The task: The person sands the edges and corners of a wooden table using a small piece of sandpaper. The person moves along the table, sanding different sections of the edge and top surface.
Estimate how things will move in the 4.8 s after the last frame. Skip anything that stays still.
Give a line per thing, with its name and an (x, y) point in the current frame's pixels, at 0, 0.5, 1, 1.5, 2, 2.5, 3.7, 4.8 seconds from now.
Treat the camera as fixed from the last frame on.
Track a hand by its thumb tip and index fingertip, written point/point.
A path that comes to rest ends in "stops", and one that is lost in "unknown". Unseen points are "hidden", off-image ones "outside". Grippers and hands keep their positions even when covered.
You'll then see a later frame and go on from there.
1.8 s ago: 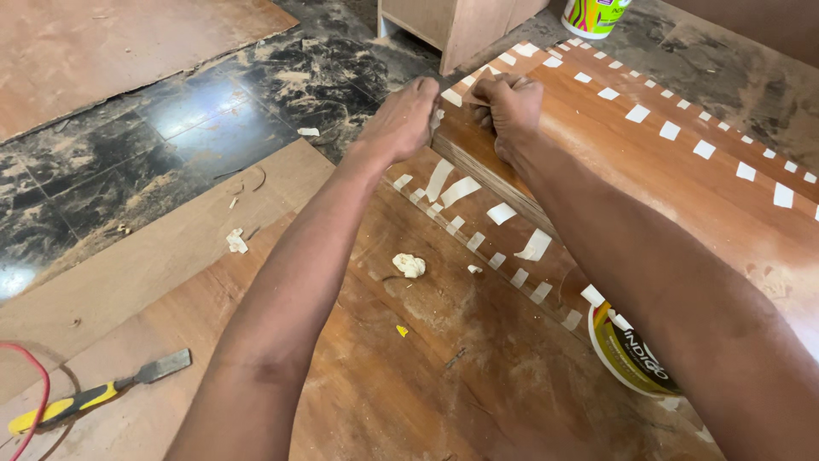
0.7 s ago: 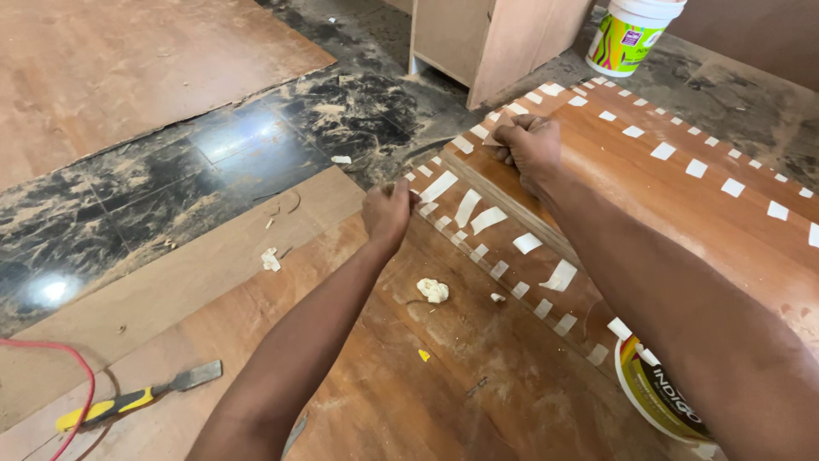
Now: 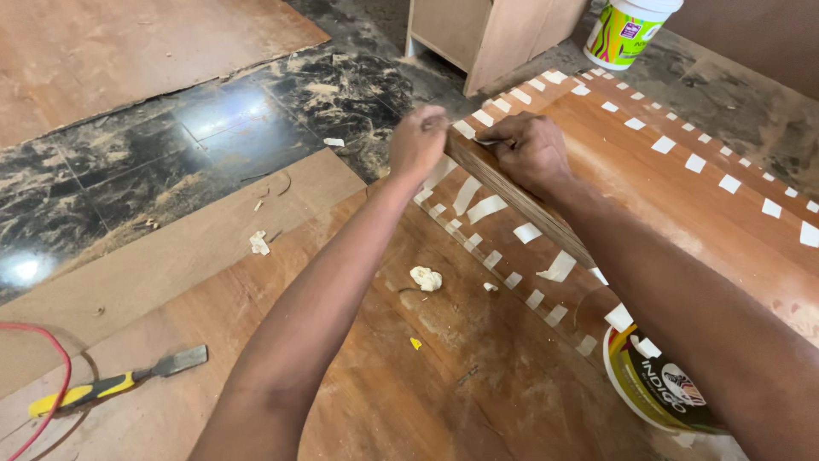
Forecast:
small brown sandpaper piece: (488, 140) (482, 141) (484, 139) (481, 140) (483, 140) (497, 126) (508, 117) (509, 119)
left hand: (441, 127)/(442, 120) (452, 142)/(460, 126) (450, 147)/(461, 127) (447, 146)/(456, 126) (450, 145)/(461, 131) (457, 141)/(463, 130) (458, 126)/(461, 125) (447, 129)/(451, 122)
right hand: (496, 147)/(481, 136) (499, 145)/(482, 136) (495, 145)/(482, 142) (487, 143)/(479, 141) (490, 141)/(479, 136) (495, 127)/(488, 121) (502, 124)/(503, 120) (503, 125)/(504, 119)

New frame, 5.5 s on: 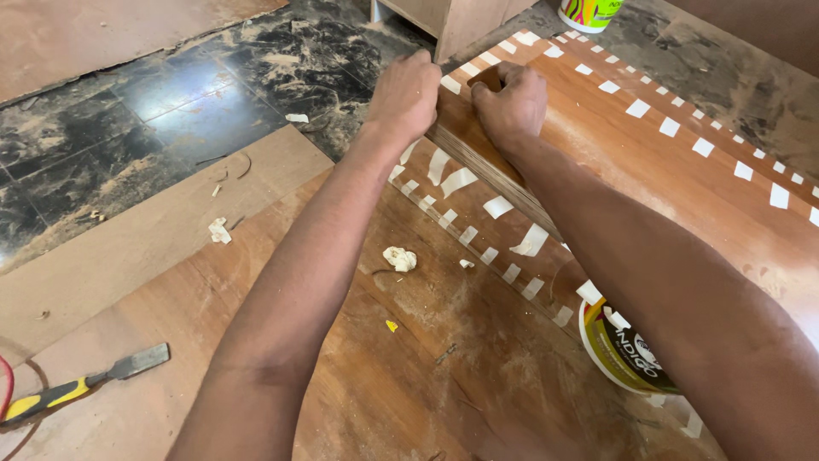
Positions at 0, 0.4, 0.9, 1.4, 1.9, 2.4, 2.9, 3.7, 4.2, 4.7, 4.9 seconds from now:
small brown sandpaper piece: (485, 79) (487, 82) (487, 80) (494, 78) (700, 127) outside outside outside outside outside outside
left hand: (421, 94)/(427, 88) (410, 86)/(408, 72) (425, 80)/(426, 86) (391, 122)/(401, 127) (374, 159)/(387, 167) (505, 341)/(487, 329) outside outside outside outside outside
right hand: (479, 86)/(487, 83) (480, 87)/(487, 87) (479, 87)/(481, 83) (485, 82)/(482, 80) (699, 125)/(690, 129) outside outside outside outside outside outside

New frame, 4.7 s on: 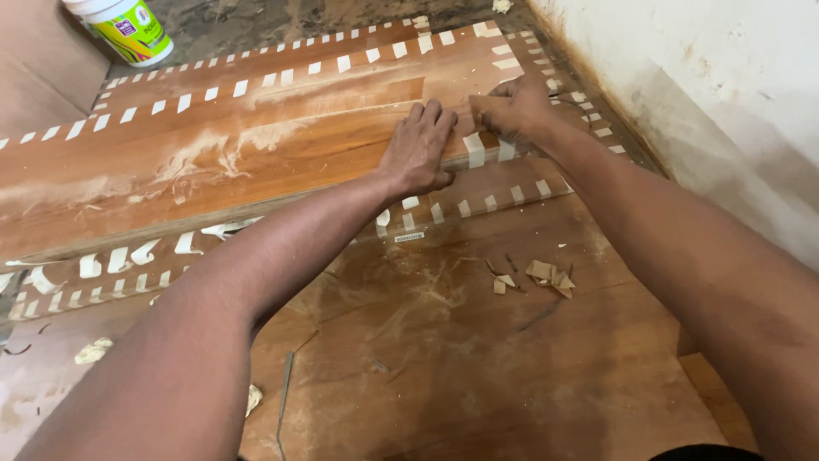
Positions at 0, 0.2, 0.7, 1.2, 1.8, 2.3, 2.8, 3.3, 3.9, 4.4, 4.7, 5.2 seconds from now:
small brown sandpaper piece: (484, 110) (482, 117) (509, 93) (534, 104) (523, 100) (517, 105) (522, 102) (515, 110) (514, 112) (524, 107) (516, 114) (549, 91)
left hand: (448, 182)/(451, 123) (445, 183)/(451, 126) (473, 152)/(471, 137) (469, 137)/(472, 135) (508, 221)/(496, 204) (496, 152)/(477, 120) (493, 156)/(480, 132) (494, 157)/(480, 134) (492, 156)/(482, 137) (492, 160)/(481, 136) (492, 157)/(481, 135) (501, 134)/(503, 138)
right hand: (479, 117)/(487, 101) (479, 126)/(484, 111) (501, 101)/(502, 95) (525, 113)/(526, 109) (516, 105)/(520, 93) (508, 107)/(515, 96) (512, 109)/(517, 94) (508, 121)/(512, 112) (506, 122)/(509, 116) (515, 115)/(517, 102) (511, 124)/(511, 113) (541, 94)/(543, 94)

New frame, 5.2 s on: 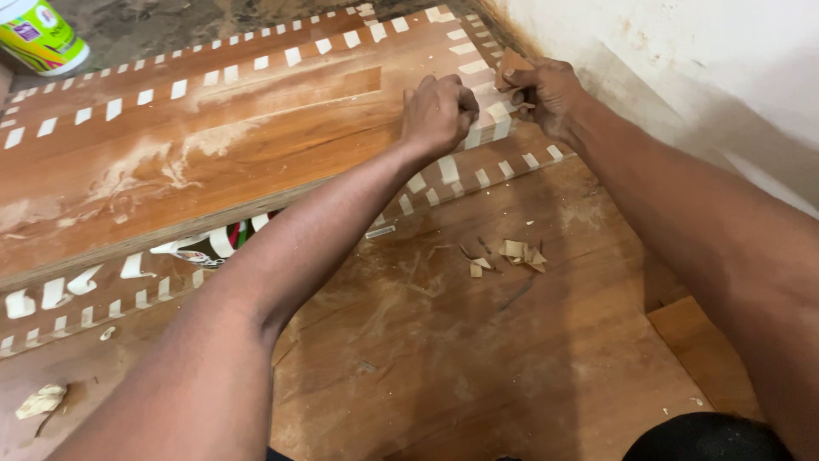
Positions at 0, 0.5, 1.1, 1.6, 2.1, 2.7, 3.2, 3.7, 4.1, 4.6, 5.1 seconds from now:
small brown sandpaper piece: (512, 69) (511, 78) (493, 81) (487, 85) (491, 90) (525, 60) (542, 78) (513, 79) (516, 84) (514, 92) (515, 82)
left hand: (468, 116)/(470, 120) (471, 131)/(474, 119) (464, 170)/(461, 160) (475, 137)/(457, 115) (464, 140)/(454, 114) (490, 109)/(480, 113) (487, 101)/(490, 100) (475, 64)/(477, 82) (484, 91)/(478, 90) (520, 85)/(520, 100) (469, 87)/(461, 87)
right hand: (505, 73)/(506, 73) (501, 81)/(502, 77) (487, 89)/(489, 89) (488, 94)/(484, 86) (496, 99)/(484, 91) (520, 66)/(516, 55) (541, 85)/(542, 73) (519, 91)/(510, 88) (517, 94)/(507, 95) (498, 112)/(506, 103) (494, 98)/(508, 102)

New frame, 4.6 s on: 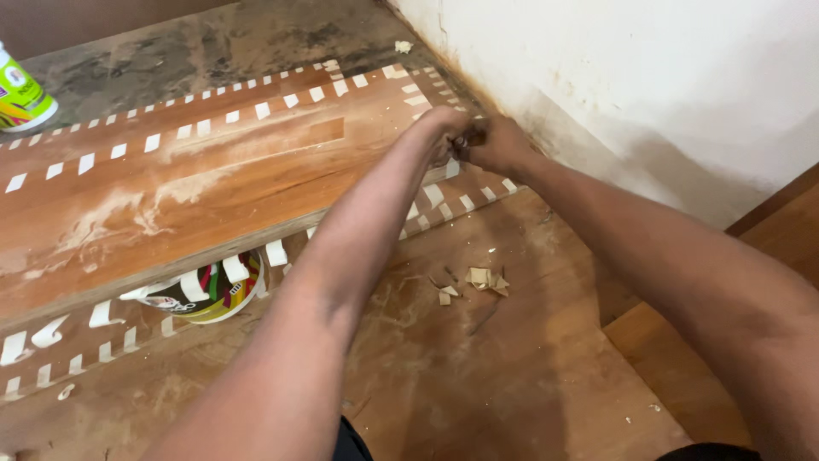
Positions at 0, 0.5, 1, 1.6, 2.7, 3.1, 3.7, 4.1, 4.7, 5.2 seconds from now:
small brown sandpaper piece: (473, 133) (473, 125) (477, 130) (484, 151) (505, 178) (498, 176) (463, 97) (448, 117) (441, 103) (437, 114)
white masking tape strip: (452, 166) (452, 166) (452, 166) (455, 166) (460, 183) stops
white masking tape strip: (455, 150) (455, 150) (466, 144) (472, 146) (481, 159) stops
left hand: (479, 127)/(480, 140) (432, 130)/(425, 129) (443, 136)/(444, 137) (443, 144)/(431, 137) (459, 195)/(461, 192) (436, 275)/(431, 265) (435, 161)/(418, 128) (426, 186)/(411, 139) (427, 188)/(414, 137) (431, 190)/(403, 111)
right hand: (460, 151)/(468, 143) (455, 139)/(468, 142) (472, 123)/(475, 137) (479, 136)/(474, 138) (500, 158)/(492, 169) (492, 165)/(483, 159) (458, 105)/(457, 96) (449, 123)/(450, 118) (443, 106)/(435, 100) (443, 118)/(432, 115)

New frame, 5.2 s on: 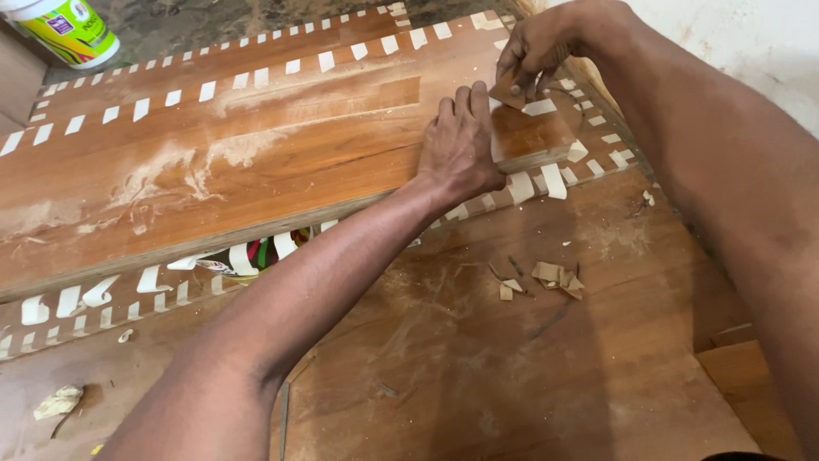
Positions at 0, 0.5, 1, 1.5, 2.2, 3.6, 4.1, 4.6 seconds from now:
small brown sandpaper piece: (509, 90) (547, 37) (512, 78) (518, 78) (516, 84) (570, 67) hidden hidden
white masking tape strip: (539, 108) (539, 108) (539, 108) (539, 108) (539, 108) hidden (540, 111) (565, 108)
left hand: (498, 181)/(475, 85) (533, 170)/(499, 117) (495, 141)/(481, 109) (514, 138)/(493, 114) (531, 138)/(490, 103) (504, 92)/(496, 98) (521, 84)/(526, 94) (523, 56)/(519, 60)
right hand: (517, 94)/(503, 90) (544, 40)/(539, 34) (513, 82)/(502, 70) (525, 81)/(504, 67) (528, 84)/(505, 74) (581, 65)/(562, 58) (518, 112)/(532, 104) (553, 95)/(549, 100)

